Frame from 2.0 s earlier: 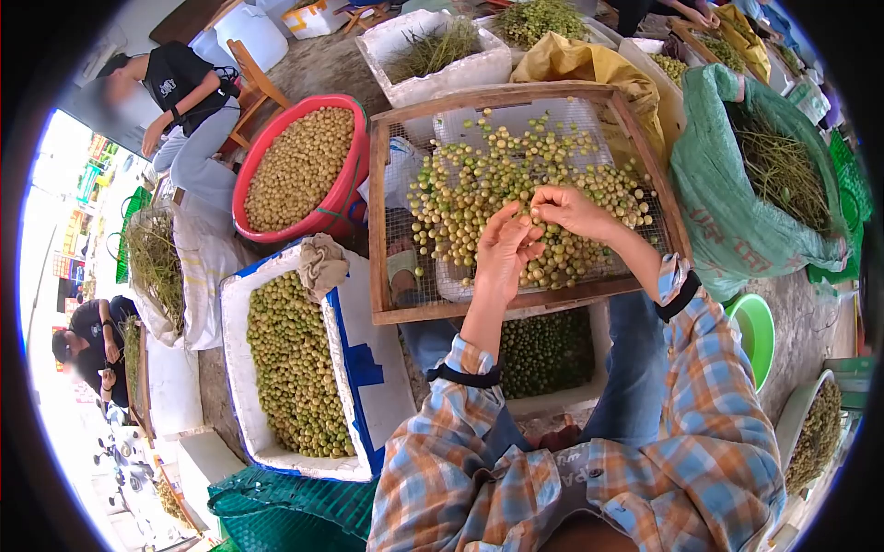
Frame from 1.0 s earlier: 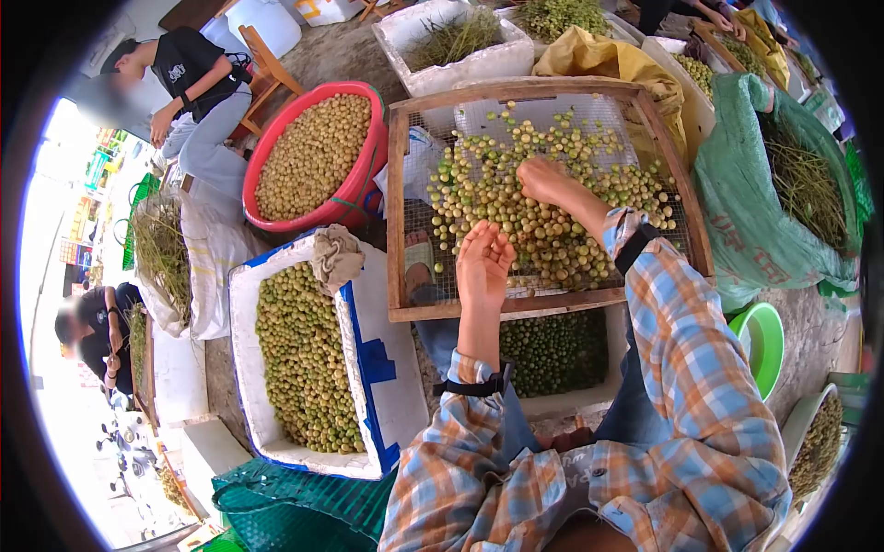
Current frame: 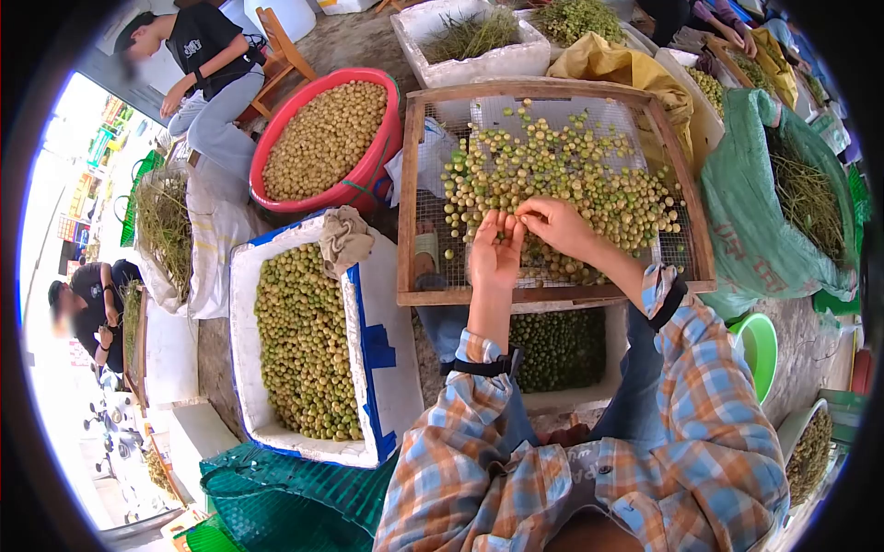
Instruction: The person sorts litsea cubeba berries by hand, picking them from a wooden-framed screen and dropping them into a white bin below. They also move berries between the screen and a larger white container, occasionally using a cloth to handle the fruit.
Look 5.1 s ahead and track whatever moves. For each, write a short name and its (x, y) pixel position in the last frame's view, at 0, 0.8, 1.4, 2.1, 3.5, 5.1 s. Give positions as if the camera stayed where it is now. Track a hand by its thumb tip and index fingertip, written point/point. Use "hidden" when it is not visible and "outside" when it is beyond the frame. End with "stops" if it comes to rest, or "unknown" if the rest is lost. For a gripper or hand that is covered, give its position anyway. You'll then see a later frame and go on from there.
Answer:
handful of green berries: hidden (483, 192) (495, 219) hidden (490, 222) (516, 228)
left hand: (487, 221)/(493, 210) (466, 171)/(471, 162) (481, 198)/(488, 189) unknown
right hand: (524, 226)/(518, 218) (593, 230)/(575, 214) (577, 259)/(591, 258) (578, 206)/(588, 209) (621, 242)/(618, 248) (695, 307)/(701, 299)

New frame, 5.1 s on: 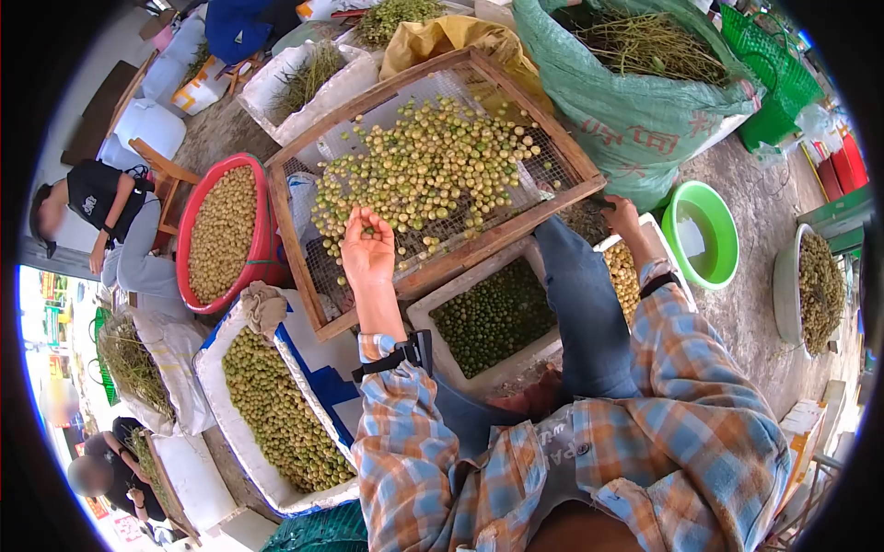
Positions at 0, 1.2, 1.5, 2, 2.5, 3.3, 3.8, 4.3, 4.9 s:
handful of green berries: (369, 232) (395, 226) (418, 225) (411, 225) (396, 227) (439, 230) (468, 265) hidden hidden
left hand: (353, 215)/(355, 205) (381, 210)/(386, 203) (402, 207)/(413, 206) (405, 204)/(413, 204) (389, 207)/(397, 206) (426, 211)/(434, 200) (452, 242)/(467, 243) (506, 286)/(502, 278) (346, 238)/(344, 230)
right hand: (604, 209)/(607, 199) (486, 229)/(475, 224) (457, 213)/(441, 205) (514, 171)/(505, 166) (517, 166)/(517, 161) (442, 219)/(433, 213) (453, 246)/(454, 241) (364, 208)/(364, 208) (358, 227)/(360, 221)

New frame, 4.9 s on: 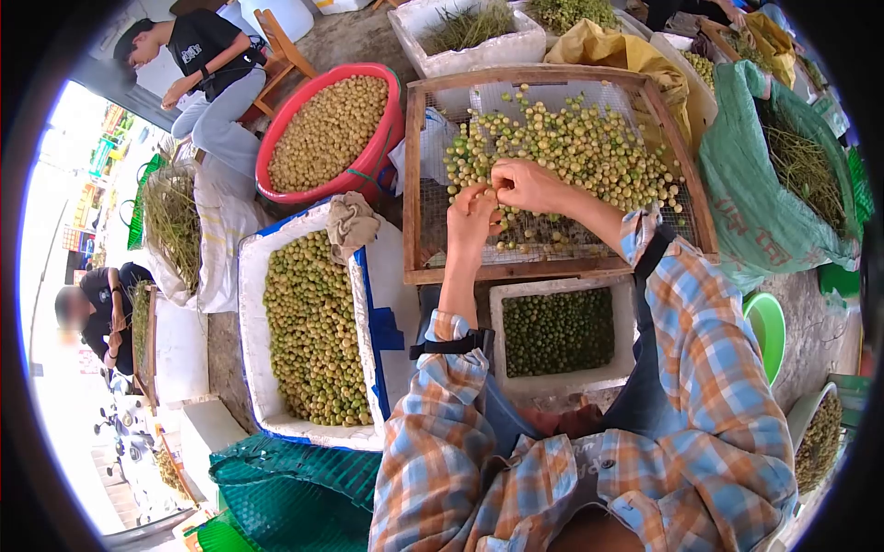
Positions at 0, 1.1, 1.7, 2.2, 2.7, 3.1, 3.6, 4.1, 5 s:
left hand: (489, 196)/(487, 187) (499, 246)/(499, 240) (507, 250)/(512, 235) (515, 192)/(516, 191) (547, 137)/(546, 129) (526, 169)/(535, 171) (478, 160)/(485, 158) (505, 166)/(510, 167) (542, 172)/(544, 173)
right hand: (505, 192)/(508, 187) (552, 194)/(550, 190) (640, 188)/(639, 176) (566, 221)/(556, 209) (578, 164)/(570, 161) (565, 156)/(561, 158) (608, 161)/(602, 158) (603, 168)/(602, 163) (569, 138)/(575, 139)

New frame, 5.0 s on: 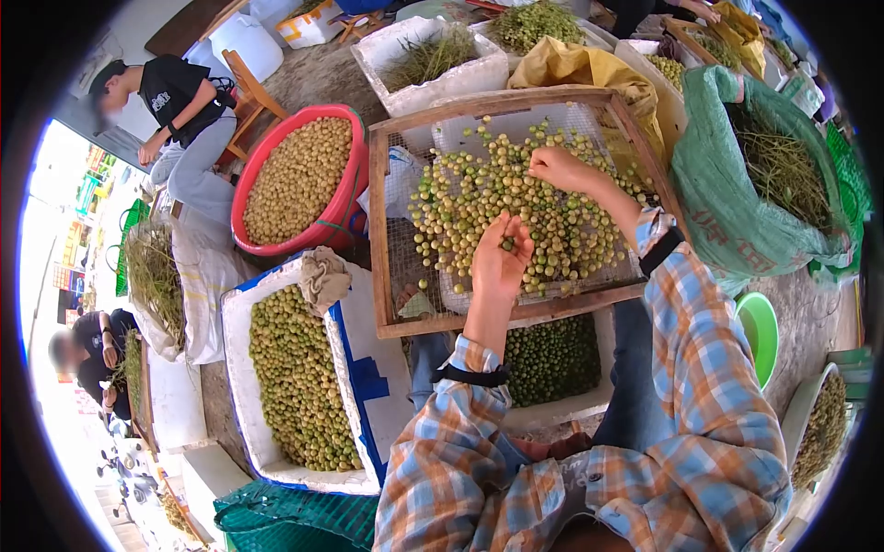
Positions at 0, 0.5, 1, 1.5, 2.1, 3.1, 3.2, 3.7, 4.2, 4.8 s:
left hand: (504, 216)/(507, 217) (537, 225)/(537, 226) (488, 214)/(500, 210) (499, 221)/(505, 218) (503, 223)/(512, 217) (503, 226)/(518, 215) (502, 226)/(517, 214) (512, 225)/(516, 213) stops
right hand: (533, 172)/(540, 172) (555, 204)/(559, 203) (574, 224)/(572, 218) (575, 214)/(578, 212) (572, 236)/(567, 231) (540, 256)/(544, 251) (538, 260)/(543, 254) (571, 198)/(560, 199) (607, 166)/(601, 165) (585, 163)/(578, 165)

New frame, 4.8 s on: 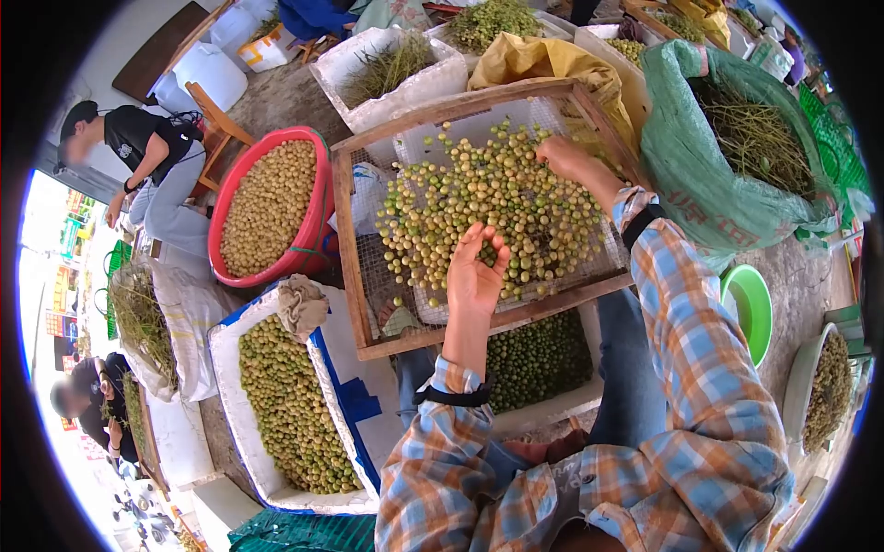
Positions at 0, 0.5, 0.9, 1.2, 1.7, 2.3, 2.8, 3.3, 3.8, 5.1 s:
left hand: (475, 232)/(478, 224) (483, 231)/(485, 223) (484, 230)/(487, 224) (489, 229)/(495, 226) (477, 230)/(485, 224) (494, 232)/(501, 231) (488, 229)/(490, 228) (489, 232)/(502, 228) (572, 351)/(574, 337) (507, 244)/(510, 235)
right hand: (551, 158)/(544, 161) (540, 163)/(541, 165) (543, 173)/(540, 173) (519, 204)/(517, 201) (568, 150)/(562, 146) (526, 197)/(526, 204) (558, 191)/(561, 190) (536, 197)/(529, 196) (554, 176)/(552, 173) (538, 201)/(538, 201)

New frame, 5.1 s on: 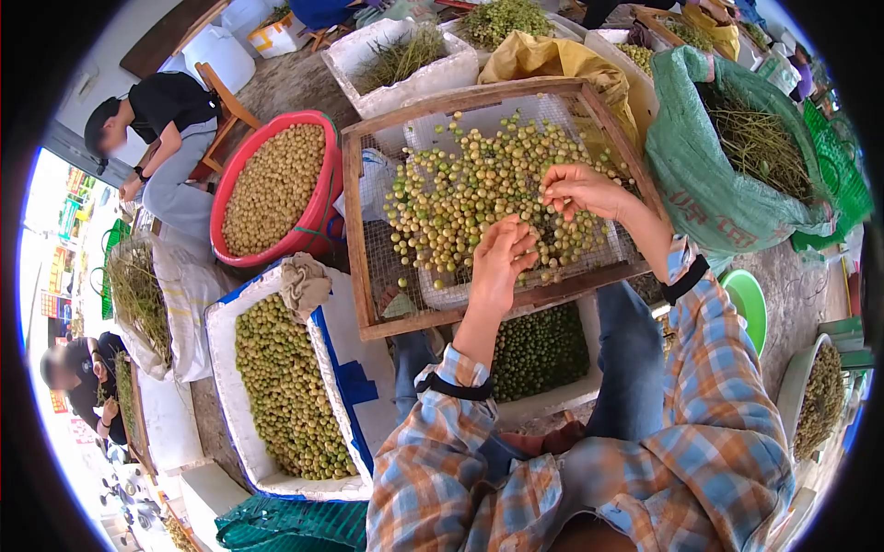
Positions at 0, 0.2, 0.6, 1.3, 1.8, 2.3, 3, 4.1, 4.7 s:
left hand: (516, 228)/(519, 220) (507, 223)/(512, 215) (507, 225)/(504, 219) (479, 220)/(487, 209) (494, 241)/(492, 226) (544, 379)/(543, 379) (545, 367)/(545, 364) (507, 351)/(507, 358) (509, 340)/(506, 334)
right hand: (547, 189)/(546, 189) (529, 224)/(530, 224) (521, 216)/(521, 215) (539, 188)/(541, 190) (685, 163)/(670, 150) (680, 281)/(677, 278) (659, 295)/(656, 293) (661, 313)/(657, 310) (659, 329)/(653, 325)

